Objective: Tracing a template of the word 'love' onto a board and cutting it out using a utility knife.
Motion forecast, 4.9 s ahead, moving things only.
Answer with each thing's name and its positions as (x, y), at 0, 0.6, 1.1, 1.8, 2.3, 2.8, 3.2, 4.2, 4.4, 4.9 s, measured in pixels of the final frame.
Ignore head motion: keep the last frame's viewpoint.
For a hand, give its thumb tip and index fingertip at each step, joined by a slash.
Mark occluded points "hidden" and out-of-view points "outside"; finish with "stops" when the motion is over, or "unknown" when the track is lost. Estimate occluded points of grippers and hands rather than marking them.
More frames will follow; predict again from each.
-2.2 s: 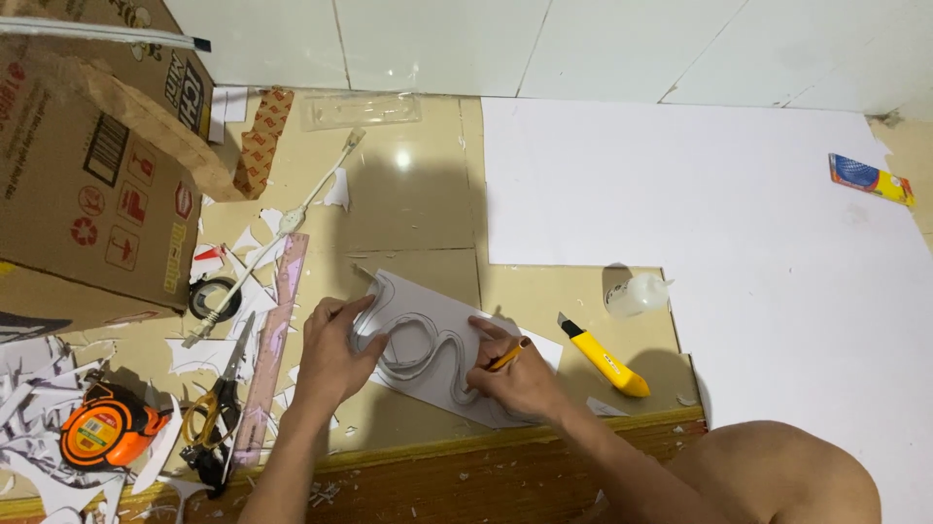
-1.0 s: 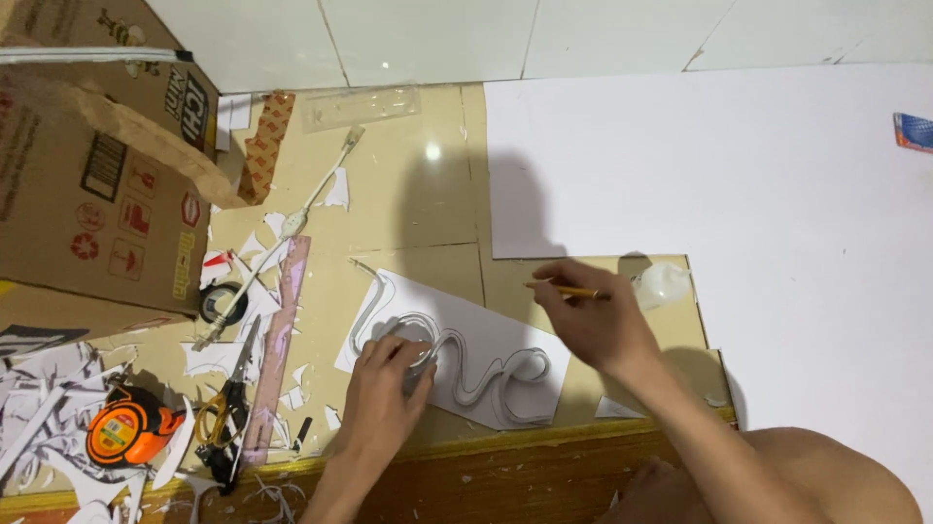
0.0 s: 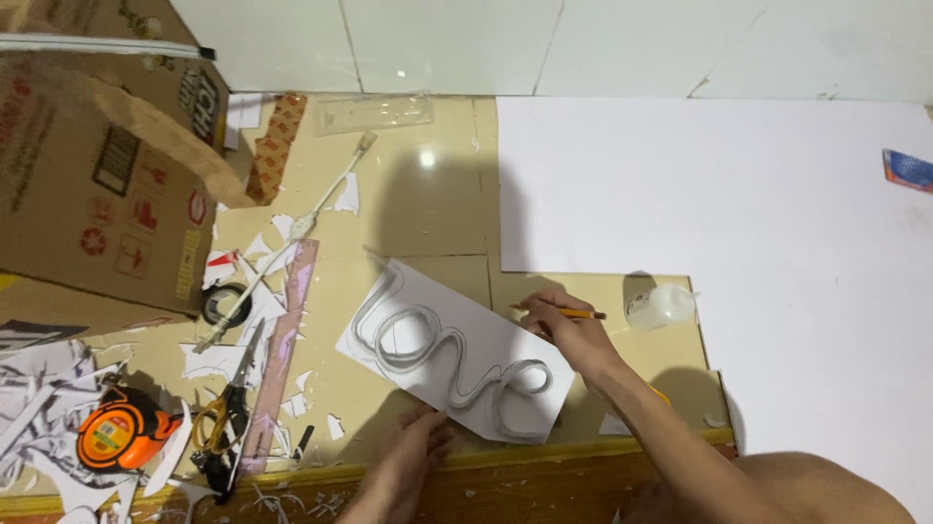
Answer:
white board with 'love' lettering: (458, 354) (412, 347) (443, 341) (442, 346) (446, 348) stops
yellow pencil: (560, 310) (522, 344) (472, 360) (451, 360) (470, 373) (484, 395) (482, 405) (493, 447) (488, 464) (467, 488)
left hand: (437, 415)/(443, 414) (386, 382)/(361, 369) (404, 361)/(394, 321) (401, 352)/(404, 337) stops
right hand: (537, 308)/(516, 310) (498, 339)/(484, 335) (446, 366)/(439, 351) (429, 363)/(426, 357) (445, 375)/(446, 376) (460, 399)/(470, 399) (459, 403)/(461, 383) (470, 454)/(476, 447) (462, 467)/(474, 471) (444, 489)/(446, 490)

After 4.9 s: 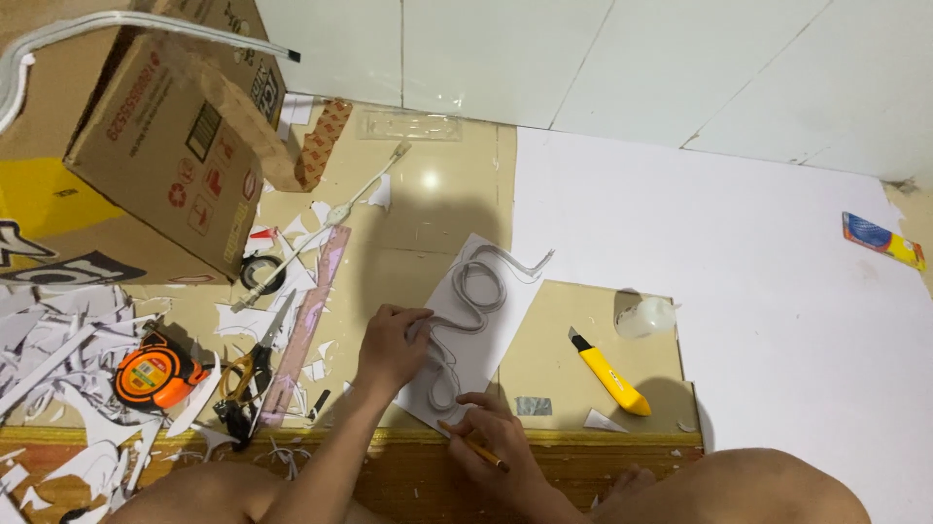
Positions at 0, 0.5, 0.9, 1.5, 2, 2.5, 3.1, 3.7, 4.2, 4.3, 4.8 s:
white board with 'love' lettering: (466, 332) (466, 330) (466, 330) (461, 332) (435, 293) stops
yellow pencil: (475, 447) (459, 425) (453, 407) (508, 376) (555, 320) (500, 372) (499, 365) (519, 373) (535, 368) (531, 369) (527, 370)
left hand: (425, 332)/(431, 317) (426, 331)/(429, 318) (427, 331)/(430, 321) (431, 337)/(408, 312) (417, 320)/(405, 298) (438, 334)/(427, 303) (452, 343)/(441, 332) (455, 339)/(445, 332) stops
right hand: (455, 446)/(456, 447) (432, 427)/(435, 424) (430, 405)/(437, 411) (488, 358)/(480, 367) (539, 302)/(526, 304) (481, 374)/(483, 367) (479, 361)/(482, 358) (500, 364)/(500, 373) (513, 367)/(512, 373) (510, 366)/(508, 374) (507, 368)/(506, 378)

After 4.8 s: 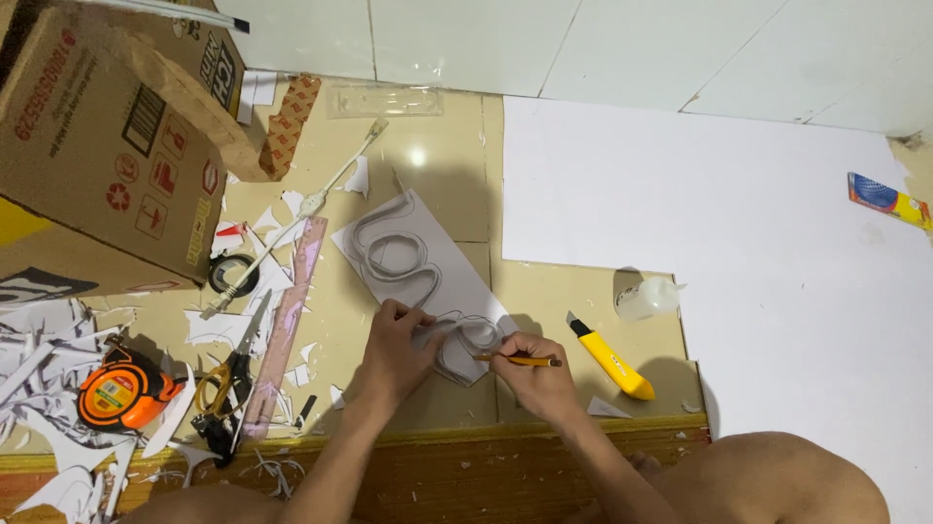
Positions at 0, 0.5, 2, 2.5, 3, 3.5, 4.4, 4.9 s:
yellow pencil: (519, 360) (519, 356) (494, 358) (484, 366) (491, 368) (518, 358) (539, 372) (528, 376)
right hand: (498, 357)/(498, 369) (495, 356)/(498, 367) (472, 353)/(474, 346) (464, 359)/(467, 360) (468, 372)/(470, 373) (485, 371)/(491, 373) (502, 372)/(517, 387) (495, 381)/(509, 390)

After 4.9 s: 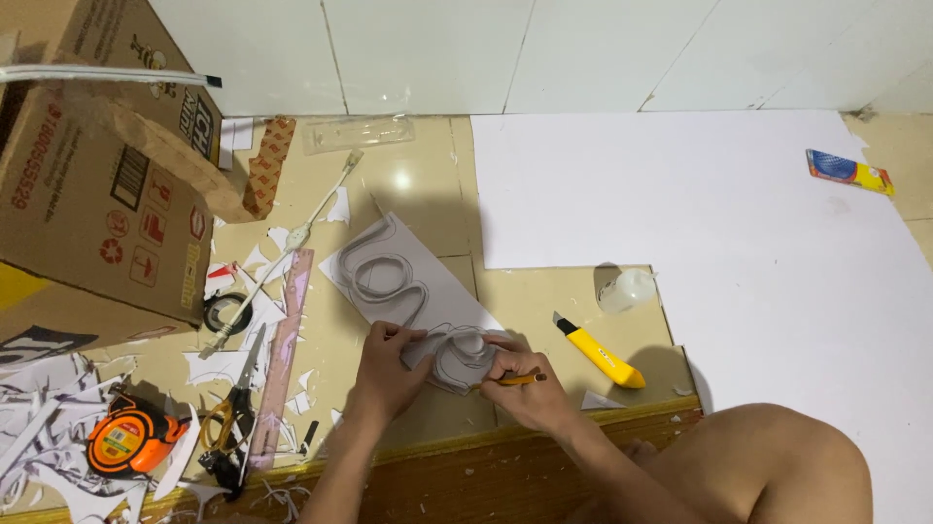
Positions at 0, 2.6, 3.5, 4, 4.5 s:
left hand: (429, 360)/(423, 338) outside (392, 303)/(356, 318) (369, 290)/(336, 307) (354, 298)/(355, 303)
right hand: (484, 388)/(497, 395) (509, 438)/(503, 429) (684, 411)/(651, 407) unknown

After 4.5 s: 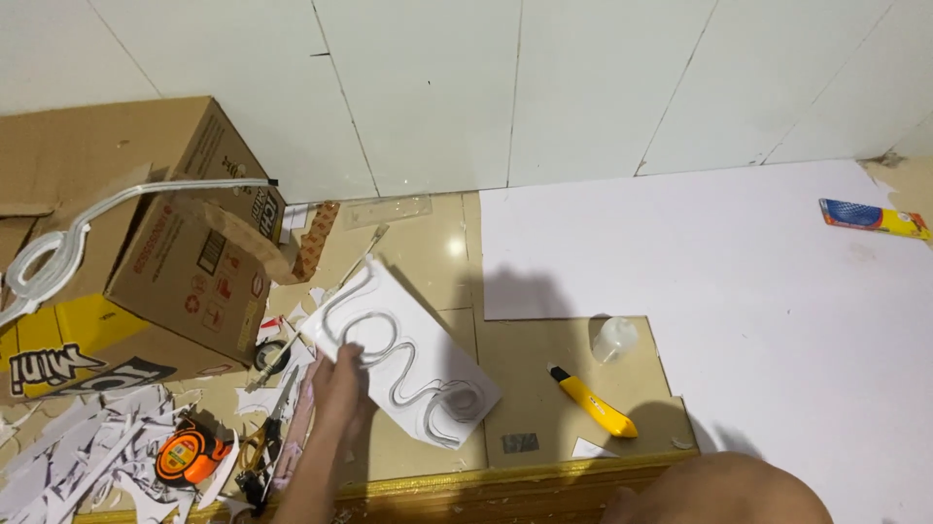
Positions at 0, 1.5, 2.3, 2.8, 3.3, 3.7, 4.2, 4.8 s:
white board with 'love' lettering: (401, 355) (424, 399) (392, 385) (388, 395) stops
yellow utility knife: (592, 403) (542, 438) (485, 402) (464, 402) stops
left hand: (354, 351)/(358, 356) (442, 447)/(416, 361) (428, 409)/(382, 342) (417, 393)/(415, 346) (417, 395)/(415, 346) (418, 395)/(410, 353) (419, 395)/(410, 352) (423, 410)/(413, 355)
right hand: (773, 501)/(769, 457) (522, 413)/(526, 393) (458, 390)/(459, 366) (439, 387)/(439, 371) (435, 383)/(432, 371) (435, 382)/(431, 374) (435, 383)/(430, 373) (440, 384)/(437, 381)

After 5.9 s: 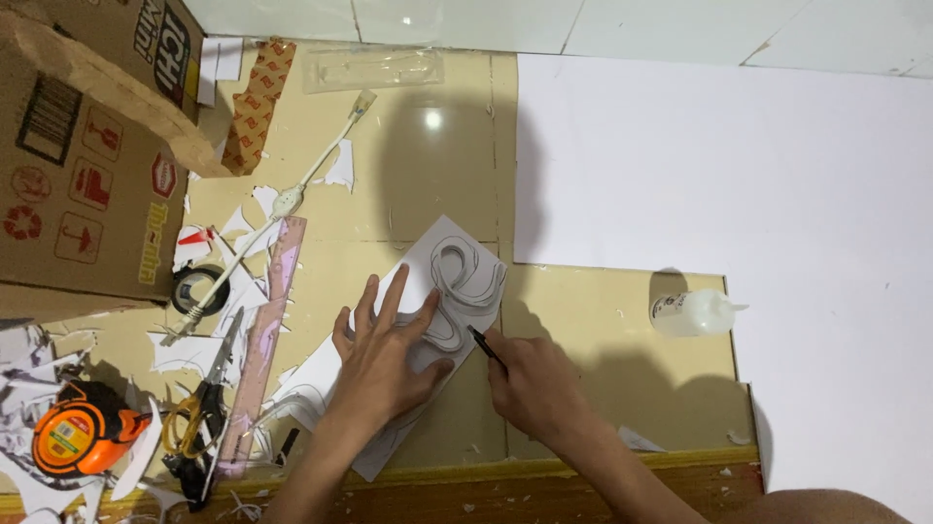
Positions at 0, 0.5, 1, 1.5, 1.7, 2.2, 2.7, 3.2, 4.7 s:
white board with 'love' lettering: (397, 341) (402, 345) (398, 345) (397, 344) (387, 345) (408, 339) (413, 345) stops
yellow utility knife: (510, 373) (502, 395) (474, 430) (512, 424) (562, 385) (560, 357) (512, 414) (506, 410) (529, 422)
left hand: (446, 371)/(435, 297) (447, 372)/(438, 300) (446, 365)/(440, 304) (440, 362)/(438, 300) (425, 368)/(438, 304) (469, 376)/(448, 270) (453, 407)/(461, 299) (451, 408)/(459, 305) (452, 416)/(465, 309)
right hand: (496, 366)/(485, 357) (487, 386)/(482, 373) (470, 402)/(467, 406) (495, 430)/(486, 399) (544, 388)/(531, 361) (549, 363)/(533, 347) (502, 415)/(500, 395) (490, 400)/(491, 385) (508, 400)/(499, 386)

